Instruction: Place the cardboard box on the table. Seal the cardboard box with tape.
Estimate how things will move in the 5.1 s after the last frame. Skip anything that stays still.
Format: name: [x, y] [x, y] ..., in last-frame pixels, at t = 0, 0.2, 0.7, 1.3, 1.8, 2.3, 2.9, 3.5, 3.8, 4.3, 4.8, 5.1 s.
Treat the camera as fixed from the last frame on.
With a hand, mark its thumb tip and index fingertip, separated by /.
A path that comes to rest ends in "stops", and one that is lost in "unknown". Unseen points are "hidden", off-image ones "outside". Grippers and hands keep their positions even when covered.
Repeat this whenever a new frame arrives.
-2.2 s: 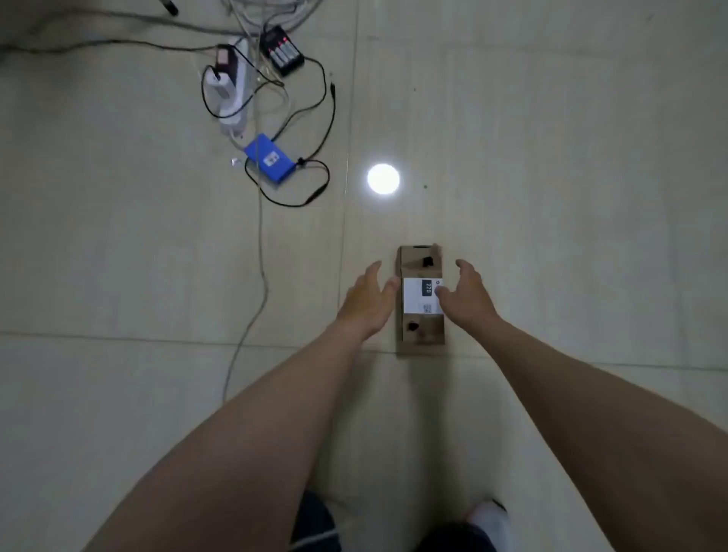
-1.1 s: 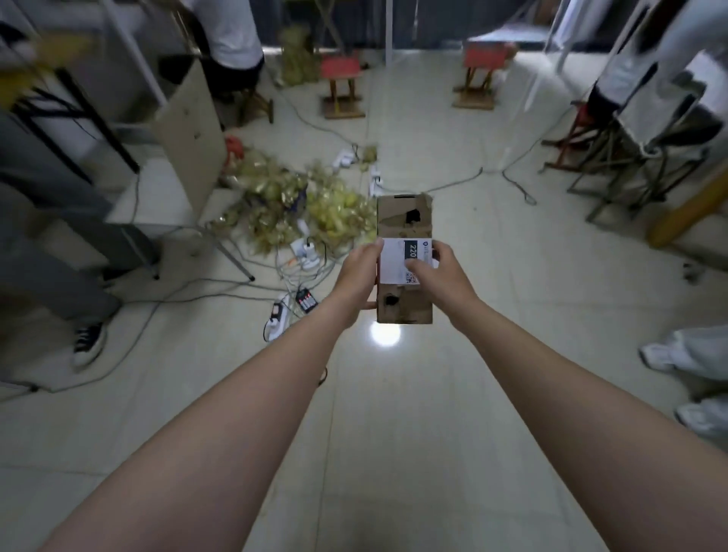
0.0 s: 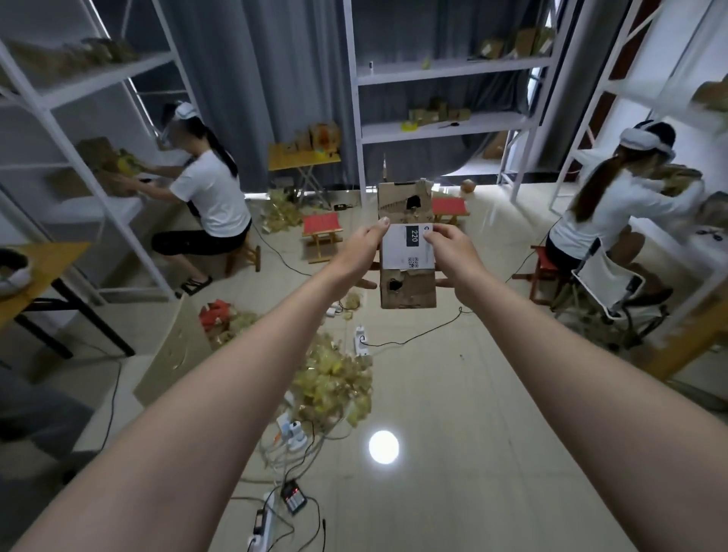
long cardboard box with white 220 label: [407, 246] [410, 208] [420, 136] [381, 108] [348, 88] [337, 82] [319, 72] [296, 106] [292, 123] [299, 144] stops
left hand: [386, 217]/[397, 239] [387, 181]/[401, 200] [405, 118]/[412, 131] [368, 97]/[374, 106] [338, 79]/[344, 87] [327, 77]/[332, 83] [309, 65]/[312, 74] [288, 101]/[292, 109] [285, 121]/[286, 126] [293, 143]/[293, 145] stops
right hand: [428, 229]/[424, 226] [428, 196]/[424, 195] [427, 133]/[424, 134] [387, 107]/[384, 107] [354, 89]/[352, 89] [342, 83]/[339, 85] [322, 73]/[320, 74] [299, 105]/[298, 109] [296, 123]/[295, 124] [302, 142]/[304, 143] stops

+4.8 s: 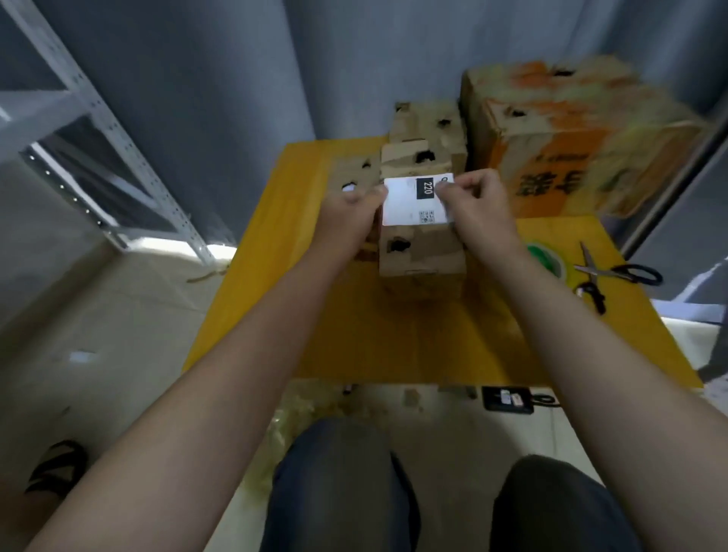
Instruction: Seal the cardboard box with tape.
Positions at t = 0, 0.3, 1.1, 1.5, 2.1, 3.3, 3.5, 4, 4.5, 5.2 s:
long cardboard box with white 220 label: [419, 216] [410, 238] [409, 216] [408, 217] [403, 230] [393, 242] [365, 238] [369, 274] [361, 269] [357, 275]
yellowish roll of packing tape: [543, 265] [543, 265] [543, 265] [543, 265] [543, 265] [543, 265] [543, 265] [543, 265] [520, 286] [461, 230]
left hand: [380, 187]/[384, 210] [383, 213]/[375, 207] [395, 198]/[366, 189] [398, 205]/[371, 192] [384, 220]/[362, 207] [367, 229]/[352, 223] [357, 234]/[301, 213] [385, 287]/[365, 253] [413, 263]/[389, 235] [472, 249]/[474, 235]
right hand: [442, 183]/[453, 185] [441, 206]/[450, 197] [385, 247]/[401, 204] [396, 260]/[425, 195] [395, 230]/[422, 199] [402, 217]/[421, 206] [398, 256]/[411, 231] [414, 242]/[406, 209] [488, 286]/[473, 235] [462, 200]/[465, 164]

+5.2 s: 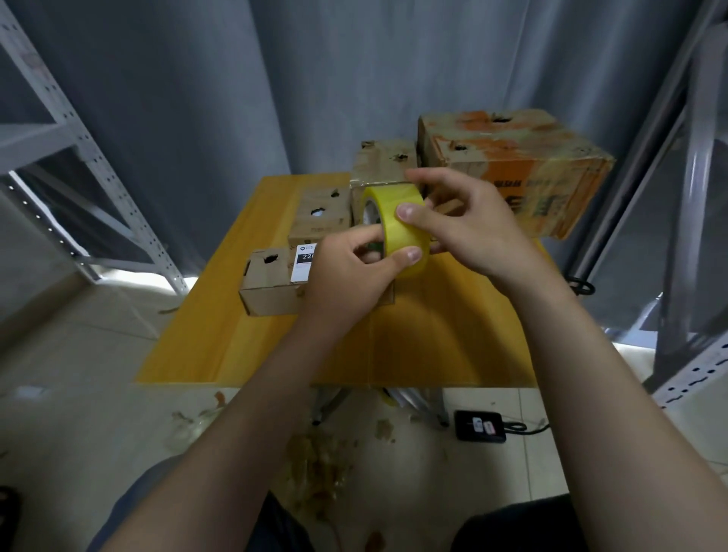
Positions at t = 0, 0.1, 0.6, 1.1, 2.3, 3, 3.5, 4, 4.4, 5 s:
long cardboard box with white 220 label: [309, 277] [309, 277] [309, 277] [309, 277] [309, 277] [309, 277] [309, 277] [309, 277] [314, 305] [313, 320]
yellowish roll of packing tape: [396, 228] [398, 234] [406, 261] [371, 290] [345, 353] [370, 337] [373, 335] [363, 341] [358, 403] [356, 468]
left hand: [411, 250]/[412, 236] [413, 257]/[413, 245] [416, 243]/[379, 274] [381, 238]/[381, 269] [378, 297]/[387, 325] [378, 282]/[390, 294] [380, 276]/[390, 294] [374, 282]/[385, 295] [381, 333]/[391, 344] [385, 376]/[393, 391]
right hand: [400, 205]/[403, 177] [405, 201]/[402, 188] [413, 200]/[412, 201] [389, 180]/[391, 180] [365, 193]/[367, 198] [366, 223]/[367, 224] [362, 231]/[365, 231] [362, 244]/[361, 244] [370, 267]/[366, 272] [352, 283]/[375, 274]

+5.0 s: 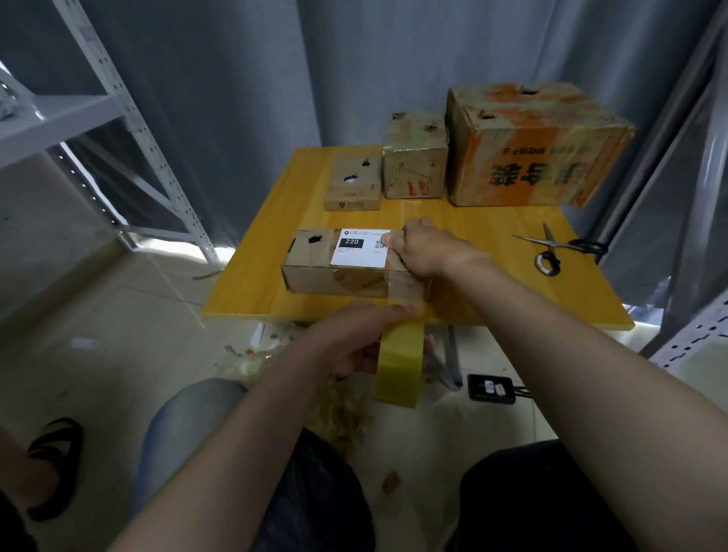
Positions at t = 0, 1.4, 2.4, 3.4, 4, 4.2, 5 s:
yellowish roll of packing tape: [399, 362] [411, 366] [401, 366] [399, 370] [400, 382] [405, 399] [408, 402]
black-handled scissors: [557, 247] [529, 250] [503, 298] [467, 303] [473, 317] [478, 328] [506, 269]
left hand: [417, 307]/[423, 322] [426, 311]/[430, 300] [413, 312]/[412, 320] [405, 312]/[421, 334] [412, 328]/[416, 340] [421, 344]/[421, 356] [438, 351]/[436, 360]
right hand: [387, 237]/[406, 232] [523, 260]/[537, 264] [503, 303]/[504, 312] [465, 314]/[470, 313] [470, 326]/[474, 324] [476, 331]/[480, 325] [493, 284]/[520, 273]

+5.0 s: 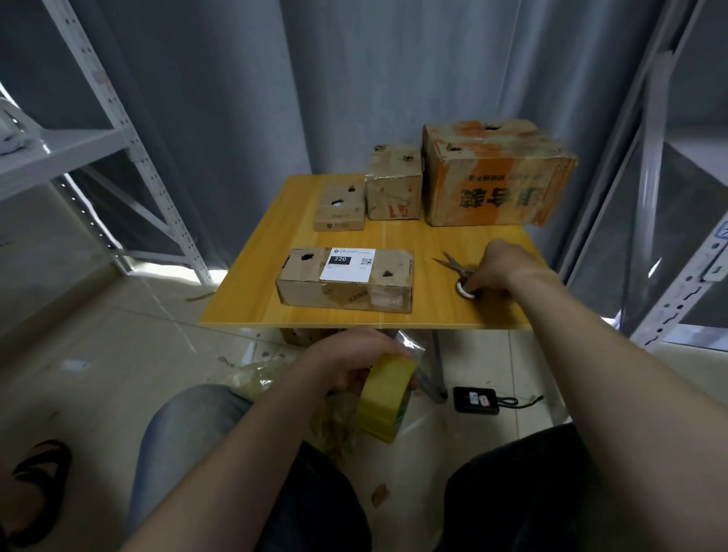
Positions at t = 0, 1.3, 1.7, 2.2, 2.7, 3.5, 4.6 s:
yellowish roll of packing tape: [387, 397] [372, 356] [370, 314] [389, 319] [400, 364] [382, 368] [392, 371]
left hand: [412, 350]/[412, 360] [386, 305]/[396, 309] [377, 264]/[379, 267] [393, 269]/[397, 276] [394, 311]/[408, 314] [385, 301]/[384, 318] [398, 321]/[393, 328]
right hand: [463, 293]/[486, 282] [384, 212]/[380, 222] [369, 253]/[374, 256] [383, 234]/[389, 242] [403, 183]/[405, 199] [387, 241]/[397, 254] [393, 228]/[415, 237]

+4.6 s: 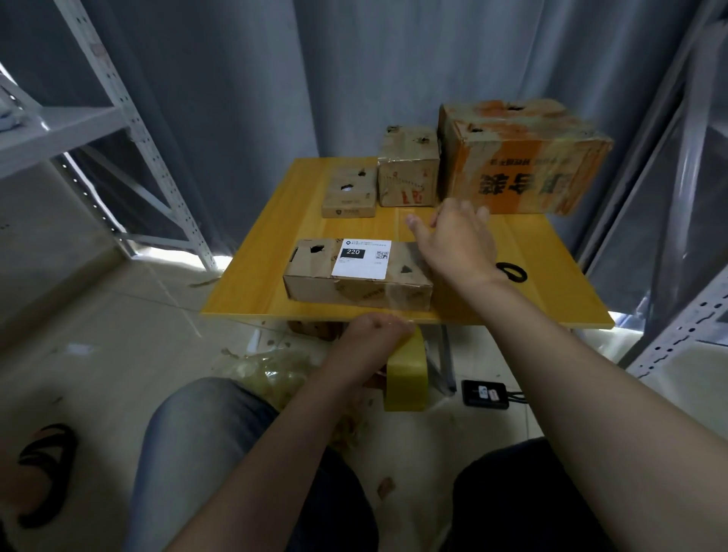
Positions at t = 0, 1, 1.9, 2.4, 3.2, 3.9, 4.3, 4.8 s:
long cardboard box with white 220 label: [359, 272] [377, 291] [356, 263] [352, 256] [359, 248] [356, 247] [360, 246] [361, 253]
yellowish roll of packing tape: [406, 370] [407, 379] [419, 273] [411, 288] [399, 205] [408, 270] [412, 277] [412, 199]
left hand: [413, 316]/[408, 323] [358, 335]/[367, 264] [372, 265]/[368, 219] [371, 241]/[365, 213] [375, 277]/[362, 233] [376, 267]/[361, 217] [378, 263]/[362, 220] [381, 227]/[363, 240]
right hand: [409, 215]/[432, 225] [393, 343]/[408, 354] [413, 233]/[404, 252] [408, 246]/[401, 266] [392, 174]/[387, 195] [403, 232]/[401, 255] [409, 239]/[401, 266] [410, 169]/[401, 187]

